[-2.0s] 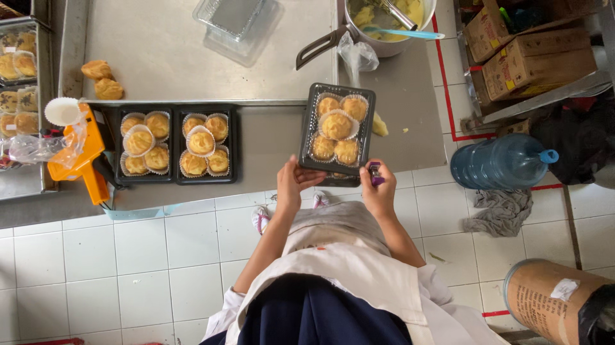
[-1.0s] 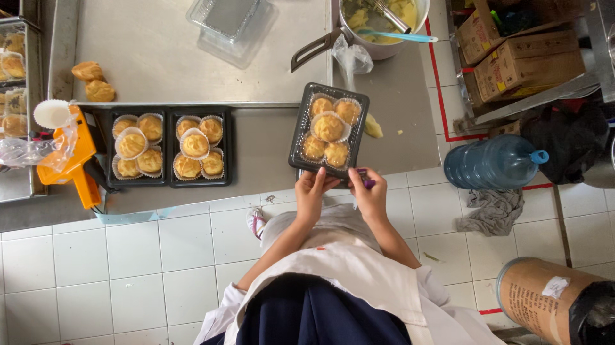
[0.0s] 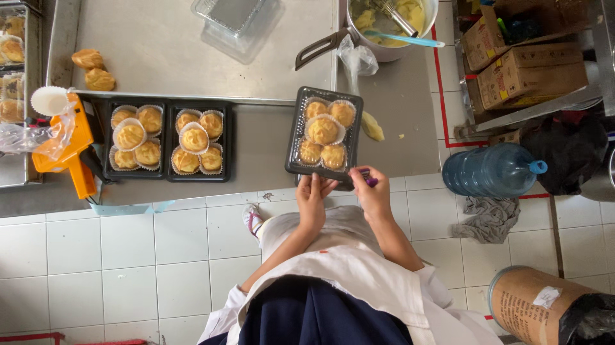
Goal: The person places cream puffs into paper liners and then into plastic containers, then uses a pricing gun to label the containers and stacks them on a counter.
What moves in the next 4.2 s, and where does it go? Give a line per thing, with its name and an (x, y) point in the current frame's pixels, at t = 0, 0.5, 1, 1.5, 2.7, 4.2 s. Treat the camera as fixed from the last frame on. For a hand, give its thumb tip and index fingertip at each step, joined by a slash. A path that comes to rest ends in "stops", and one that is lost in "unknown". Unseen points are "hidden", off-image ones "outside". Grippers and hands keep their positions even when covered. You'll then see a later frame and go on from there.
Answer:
black plastic container of cream puffs: (324, 134) (334, 132) (328, 134) (328, 137) (333, 145) hidden
small purple stapler: (368, 178) (359, 184) (359, 185) (369, 182) (342, 199) (206, 28)
clear plastic lid: (229, 11) (229, 11) (229, 11) (229, 11) (229, 11) outside
left hand: (316, 175)/(324, 174) (316, 175)/(321, 167) (329, 174)/(331, 171) (325, 177)/(328, 179) (329, 186)/(331, 187) (176, 188)/(186, 195)
right hand: (350, 171)/(349, 174) (351, 176)/(357, 179) (349, 176)/(354, 178) (357, 171)/(357, 175) (348, 182)/(343, 193) (198, 28)/(205, 15)

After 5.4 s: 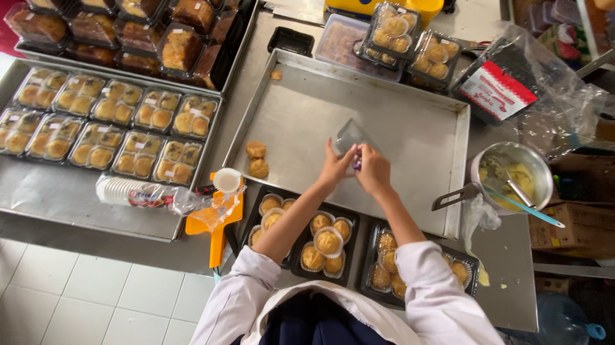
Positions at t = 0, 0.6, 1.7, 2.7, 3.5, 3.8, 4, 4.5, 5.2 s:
small purple stapler: (357, 162) (410, 220) (342, 262) (377, 157) (371, 160) (404, 163) (425, 198) (353, 265) (340, 257)
clear plastic lid: (351, 141) (373, 171) (340, 238) (335, 245) (335, 245) (335, 245) (335, 245) (335, 245) (323, 247)
clear plastic lid: hidden hidden (358, 150) (362, 153) (376, 144) (373, 152) (368, 143) (272, 220) (274, 219)
clear plastic lid: hidden hidden (357, 155) (362, 156) (375, 148) (352, 164) (356, 164) (365, 163) (365, 163)
left hand: (354, 151)/(333, 142) (325, 162)/(303, 149) (336, 170)/(324, 168) (365, 173)/(355, 133) (353, 165)/(345, 143) (338, 169)/(330, 164) (327, 177)/(336, 170) (249, 222)/(231, 203) (314, 293)/(308, 288)
right hand: (356, 157)/(359, 150) (406, 203)/(420, 191) (336, 261)/(345, 250) (356, 155)/(357, 145) (361, 153)/(362, 152) (397, 152)/(396, 151) (410, 180)/(435, 174) (338, 255)/(355, 238) (322, 252)/(342, 227)

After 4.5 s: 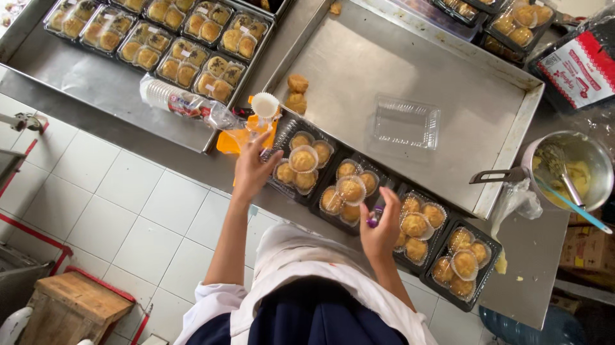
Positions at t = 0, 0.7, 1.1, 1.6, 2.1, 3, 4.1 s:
black plastic container of cream puffs: (352, 193) (346, 198) (352, 200) (347, 214) (351, 216) (351, 202) (340, 236)
small purple stapler: (375, 217) (362, 210) (369, 221) (369, 232) (369, 246) (388, 250) (391, 232)
clear plastic lid: (352, 192) (345, 197) (352, 199) (348, 213) (352, 216) (351, 201) (340, 236)
left hand: (279, 152)/(266, 131) (327, 237)/(322, 233) (318, 221)/(322, 222) (312, 223)/(312, 232) (339, 225)/(324, 222) (317, 203)/(319, 216) (310, 234)/(316, 237)
right hand: (361, 204)/(383, 190) (345, 200)/(371, 181) (355, 209)/(388, 196) (346, 222)/(369, 198) (351, 235)/(393, 208) (377, 236)/(377, 233) (386, 215)/(383, 214)

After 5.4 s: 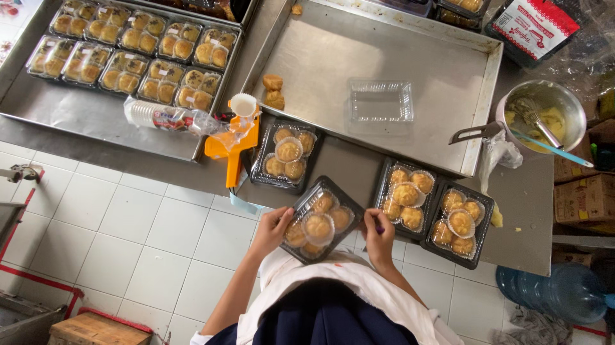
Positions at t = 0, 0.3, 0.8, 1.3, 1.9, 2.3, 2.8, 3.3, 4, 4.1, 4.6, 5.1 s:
black plastic container of cream puffs: (320, 220) (324, 222) (321, 223) (324, 197) (337, 183) (374, 168) (420, 196) (412, 202) (407, 198) stops
small purple stapler: (379, 227) (355, 187) (346, 188) (378, 179) (399, 167) (412, 211) (428, 262) (423, 264) (416, 272) (411, 285) (434, 263) (415, 273)
clear plastic lid: (320, 219) (324, 221) (321, 222) (324, 196) (337, 182) (374, 167) (420, 195) (412, 201) (407, 198) stops
left hand: (292, 210)/(291, 221) (298, 209)/(299, 222) (296, 208)/(298, 221) (294, 188)/(293, 202) (303, 175)/(314, 178) (339, 164)/(347, 177) (389, 193)/(396, 206) (386, 240)/(381, 228) (388, 235)/(382, 232) (389, 235)/(382, 231) (391, 237)/(383, 233) (393, 237)/(384, 232)
right hand: (366, 212)/(361, 215) (336, 182)/(339, 183) (328, 180)/(334, 184) (360, 171)/(360, 171) (381, 156)/(381, 159) (431, 171)/(427, 169) (450, 233)/(440, 238) (443, 237)/(431, 243) (435, 249)/(428, 248) (413, 266)/(408, 265) (435, 238)/(429, 239) (417, 258)/(406, 257)

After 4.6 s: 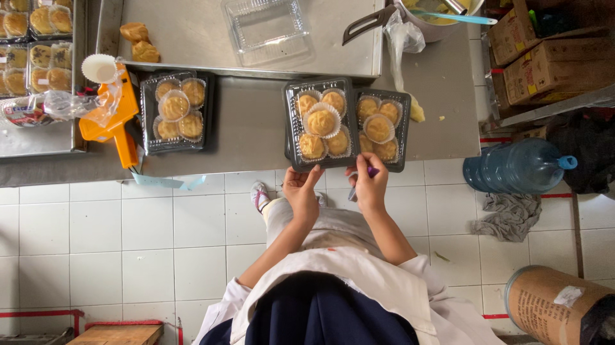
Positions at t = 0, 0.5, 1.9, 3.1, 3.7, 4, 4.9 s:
black plastic container of cream puffs: (321, 124) (321, 123) (331, 144) (313, 124) (316, 120) stops
small purple stapler: (363, 180) (349, 196) (376, 188) (365, 161) (363, 164) (359, 168) (329, 191)
clear plastic lid: (321, 123) (321, 122) (331, 143) (313, 122) (316, 118) stops
left hand: (316, 168)/(308, 166) (318, 167)/(308, 166) (286, 172)/(289, 170) (296, 163)/(290, 167) (289, 157)/(297, 164) (284, 156)/(296, 161) (290, 154)/(298, 159)
right hand: (358, 155)/(354, 158) (345, 181)/(339, 184) (374, 177)/(373, 176) (356, 153)/(358, 150) (352, 153)/(350, 159) (350, 155)/(348, 161) (333, 158)/(331, 167)

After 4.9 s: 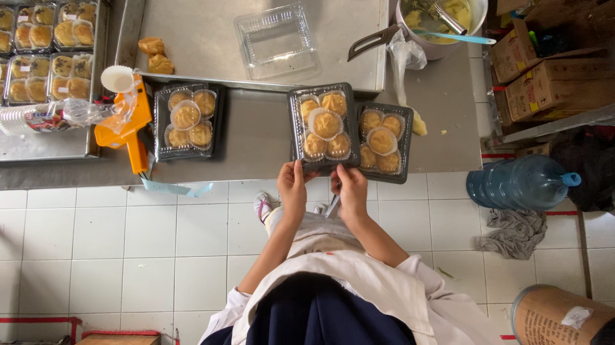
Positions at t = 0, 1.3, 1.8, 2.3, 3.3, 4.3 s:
black plastic container of cream puffs: (324, 127) (317, 126) (311, 122) (312, 124) (327, 124) (311, 118)
black plastic container of cream puffs: (188, 120) (188, 120) (188, 120) (188, 120) (188, 120) (148, 114)
small purple stapler: (334, 199) (360, 173) (332, 193) (338, 198) (337, 182) (207, 77)
clear plastic lid: (324, 125) (317, 124) (311, 120) (312, 122) (327, 123) (311, 117)
clear plastic lid: (185, 120) (185, 120) (185, 120) (185, 120) (185, 120) (146, 113)
left hand: (297, 162)/(305, 167) (295, 161)/(302, 162) (301, 161)/(303, 160) (312, 163)/(314, 165) (327, 165)/(327, 167) (176, 125)/(137, 115)
right hand: (340, 167)/(337, 175) (345, 161)/(347, 166) (328, 160)/(329, 170) (336, 165)/(334, 172) (338, 160)/(340, 177) (188, 85)/(209, 81)

